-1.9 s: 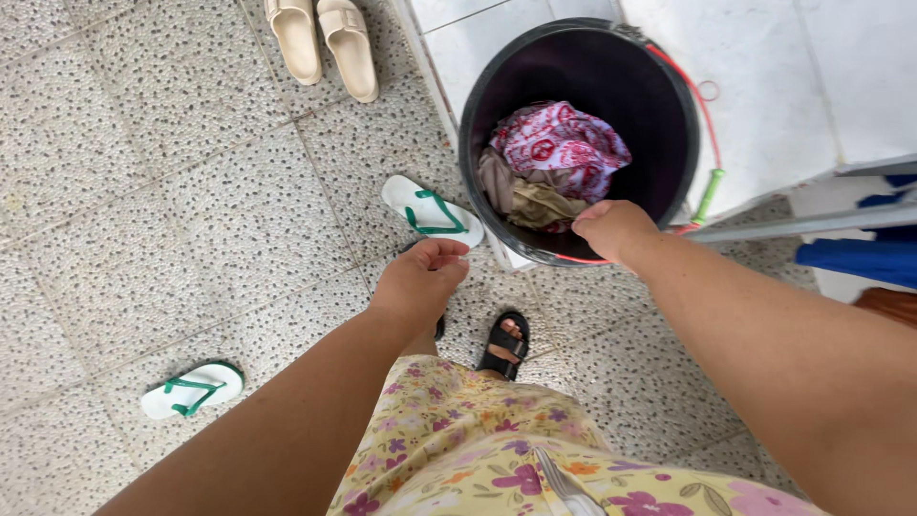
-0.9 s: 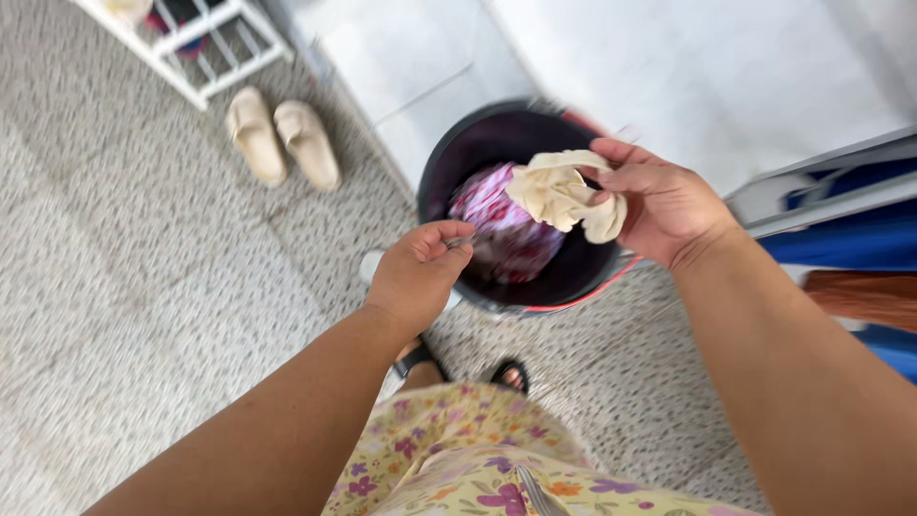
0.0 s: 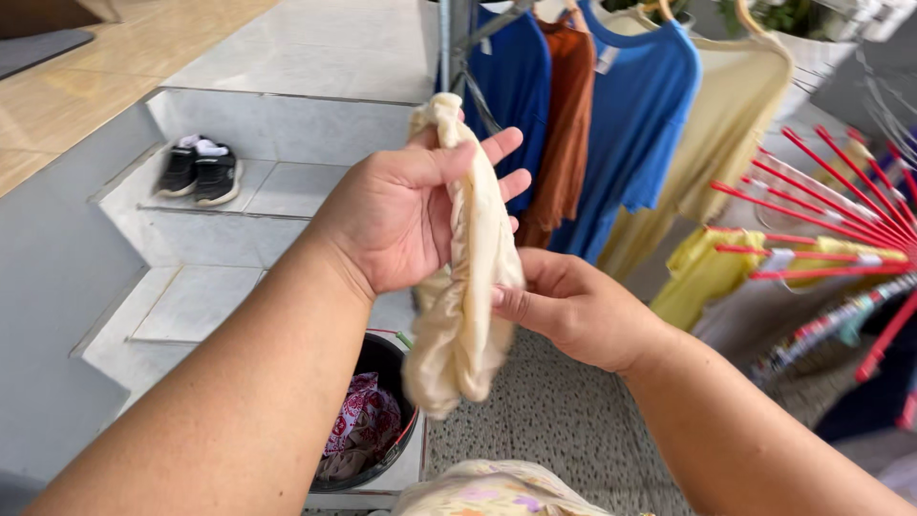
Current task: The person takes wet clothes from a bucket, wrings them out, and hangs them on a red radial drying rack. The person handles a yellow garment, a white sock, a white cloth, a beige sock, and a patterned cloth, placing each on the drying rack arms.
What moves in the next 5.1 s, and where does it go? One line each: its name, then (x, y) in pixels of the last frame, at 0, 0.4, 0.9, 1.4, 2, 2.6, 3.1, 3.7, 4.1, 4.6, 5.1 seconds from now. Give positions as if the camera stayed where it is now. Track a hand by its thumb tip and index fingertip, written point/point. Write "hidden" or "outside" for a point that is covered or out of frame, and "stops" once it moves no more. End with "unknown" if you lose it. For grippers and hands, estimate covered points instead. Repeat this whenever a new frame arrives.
cream underwear: (466, 272) (641, 355) outside outside (779, 343) (682, 189) (681, 164) (693, 146) (688, 178) (707, 140) (707, 170)
left hand: (455, 149)/(467, 111) (570, 256)/(600, 252) (833, 467)/(852, 424) outside (789, 321)/(773, 281) (681, 162)/(688, 165) (656, 176)/(631, 179) (692, 160)/(684, 156) (689, 142)/(670, 147) (686, 74)/(720, 94) (630, 180)/(632, 197)
right hand: (505, 273)/(479, 269) outside/(800, 269) outside outside (820, 324)/(803, 318) (717, 153)/(690, 158) (708, 128)/(692, 129) (738, 105)/(712, 111) (728, 151)/(712, 159) (753, 120)/(745, 128) (809, 89)/(767, 100)

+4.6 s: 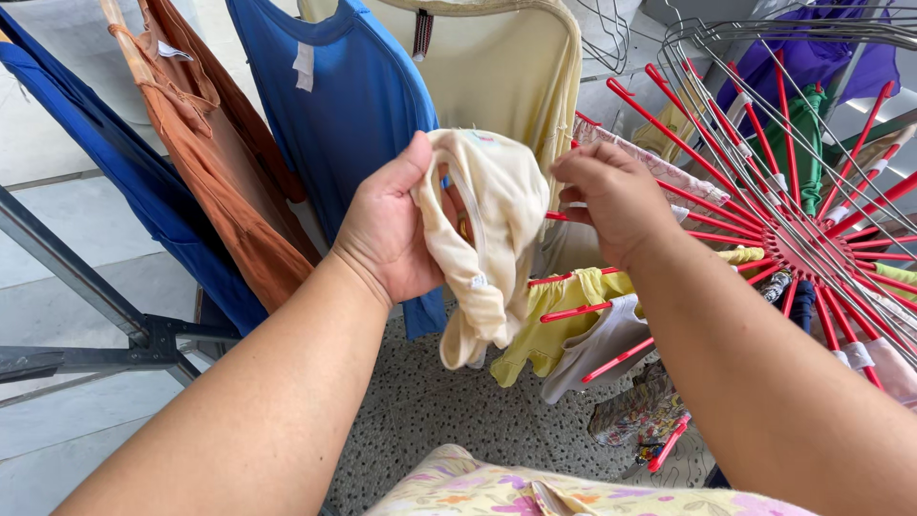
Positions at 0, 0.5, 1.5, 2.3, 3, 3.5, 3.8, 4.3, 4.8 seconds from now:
cream underwear: (484, 229) (492, 245) (564, 229) (609, 248) (590, 243) (630, 247) (575, 245) (572, 234) (572, 234)
left hand: (421, 133)/(490, 150) (420, 274)/(438, 283) (397, 314)/(397, 321) (422, 309)/(420, 317) (425, 314)/(424, 321) (428, 316)/(426, 323) (433, 318)/(432, 326) stops
right hand: (558, 162)/(552, 170) (611, 121)/(564, 138) (593, 213)/(586, 209) (647, 248)/(657, 246) (635, 259)/(637, 242) (671, 261)/(682, 240) (607, 268)/(607, 249) (612, 261)/(618, 232) (615, 278)/(622, 238)

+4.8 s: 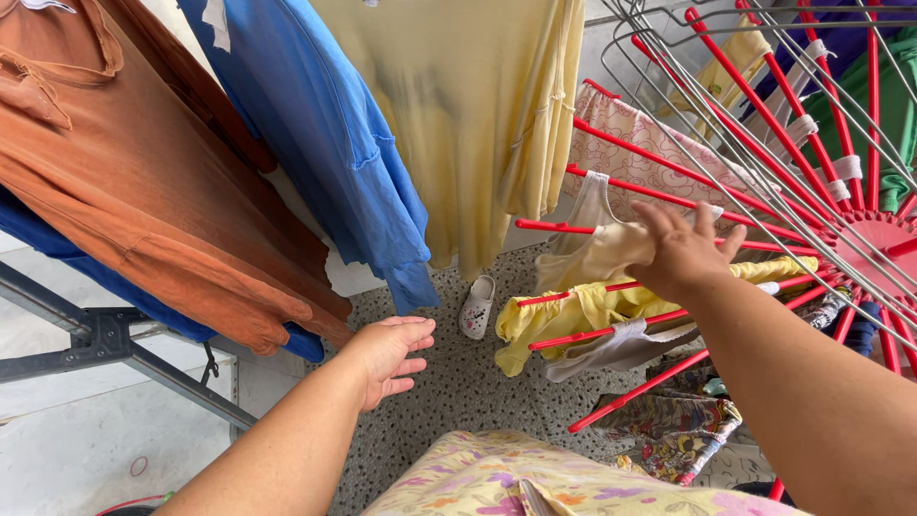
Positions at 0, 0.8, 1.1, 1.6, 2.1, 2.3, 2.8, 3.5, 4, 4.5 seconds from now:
left hand: (432, 323)/(430, 324) (413, 341)/(413, 337) (338, 405)/(341, 394) outside outside outside outside outside outside unknown
right hand: (632, 264)/(642, 217) (576, 288)/(605, 234) (511, 341)/(516, 293) outside outside outside outside outside outside outside

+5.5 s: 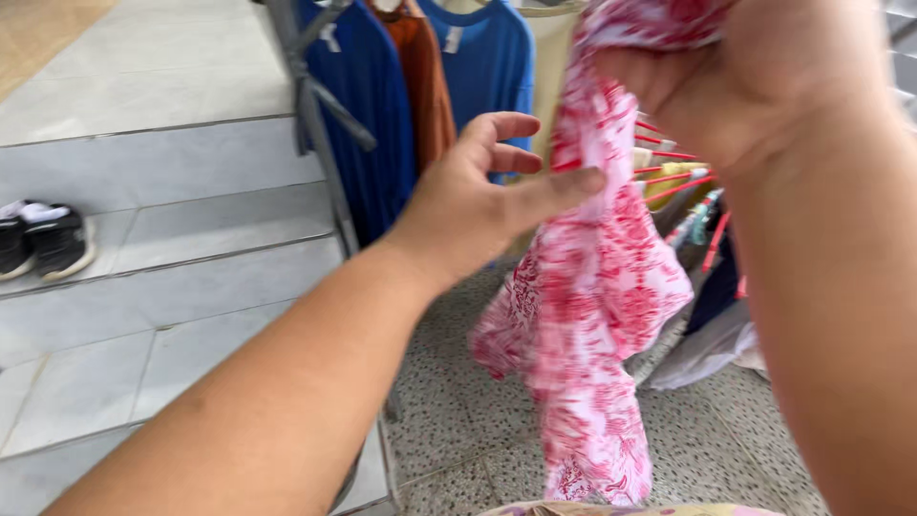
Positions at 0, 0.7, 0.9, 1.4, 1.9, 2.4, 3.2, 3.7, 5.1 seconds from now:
red and white patterned shirt: (590, 272) (562, 259) (589, 251) (623, 229) (561, 216) (524, 278) (528, 308) (542, 301) (520, 317)
left hand: (561, 200)/(522, 142) (651, 13)/(688, 49) (606, 114)/(621, 110) (472, 108)/(467, 112) (453, 125)/(440, 100) (411, 103)/(415, 119) (513, 131)/(545, 194) (523, 208)/(532, 196) (516, 250)/(518, 246)
right hand: outside (651, 180)/(620, 141) (743, 96)/(690, 83) (830, 1)/(783, 8) (809, 60)/(761, 51) (639, 221)/(594, 232) (591, 195)/(557, 195) (576, 191)/(555, 185) (568, 223)/(537, 231)

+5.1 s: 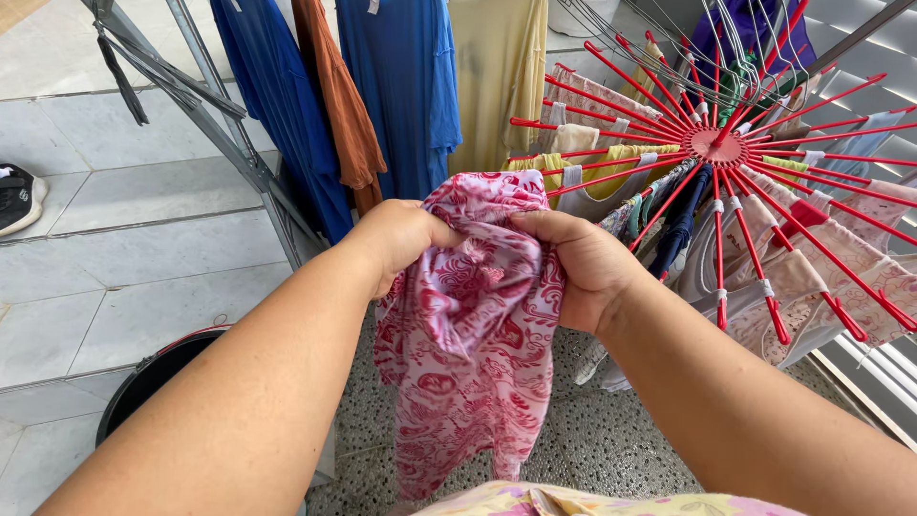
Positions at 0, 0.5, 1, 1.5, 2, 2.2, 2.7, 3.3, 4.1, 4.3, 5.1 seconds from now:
red and white patterned shirt: (470, 308) (483, 310) (467, 307) (477, 306) (487, 303) (496, 303) (489, 299) (512, 310) (574, 289) (582, 289) (563, 319)
left hand: (467, 240)/(473, 235) (460, 255)/(451, 231) (470, 237)/(485, 226) (461, 225)/(485, 226) (472, 237)/(481, 226) (475, 226)/(498, 230) (478, 202)/(494, 199) (485, 191)/(484, 202) (391, 176)/(375, 188) (363, 164)/(357, 166) (405, 304)/(413, 260)
right hand: (517, 215)/(487, 221) (517, 218)/(489, 220) (500, 237)/(487, 238) (486, 248)/(469, 239) (529, 212)/(499, 212) (527, 210)/(492, 206) (524, 202)/(492, 207) (548, 187)/(502, 195) (608, 200)/(588, 198) (613, 206)/(591, 201) (578, 207)/(550, 218)

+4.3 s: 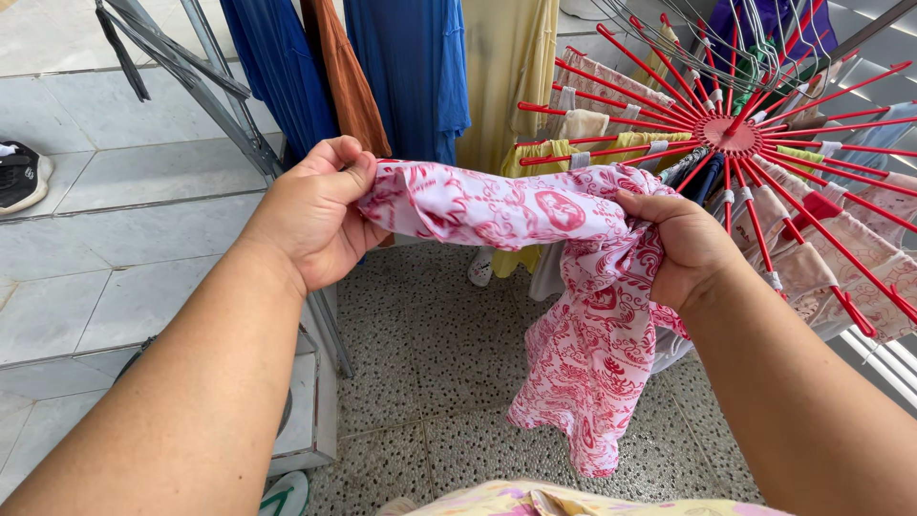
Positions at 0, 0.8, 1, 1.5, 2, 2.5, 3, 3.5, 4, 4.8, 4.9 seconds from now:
red and white patterned shirt: (590, 280) (572, 309) (542, 304) (516, 285) (453, 304) (465, 284) (463, 292) (466, 305) (476, 305) (472, 297) (471, 299)
left hand: (370, 152)/(364, 155) (411, 294)/(418, 250) (467, 295)/(464, 201) (369, 215)/(385, 214) (511, 224)/(511, 187) (410, 199)/(415, 185) (440, 261)/(428, 224) (441, 213)/(482, 204) (453, 217)/(480, 214) (453, 207)/(481, 194) (462, 229)/(484, 203)
right hand: (621, 195)/(599, 190) (588, 196)/(559, 207) (556, 210)/(506, 215) (642, 154)/(625, 172) (477, 259)/(479, 183) (488, 161)/(468, 155) (502, 190)/(471, 196) (482, 230)/(457, 240) (472, 251)/(456, 254) (481, 226)/(469, 218) (497, 214)/(477, 208)

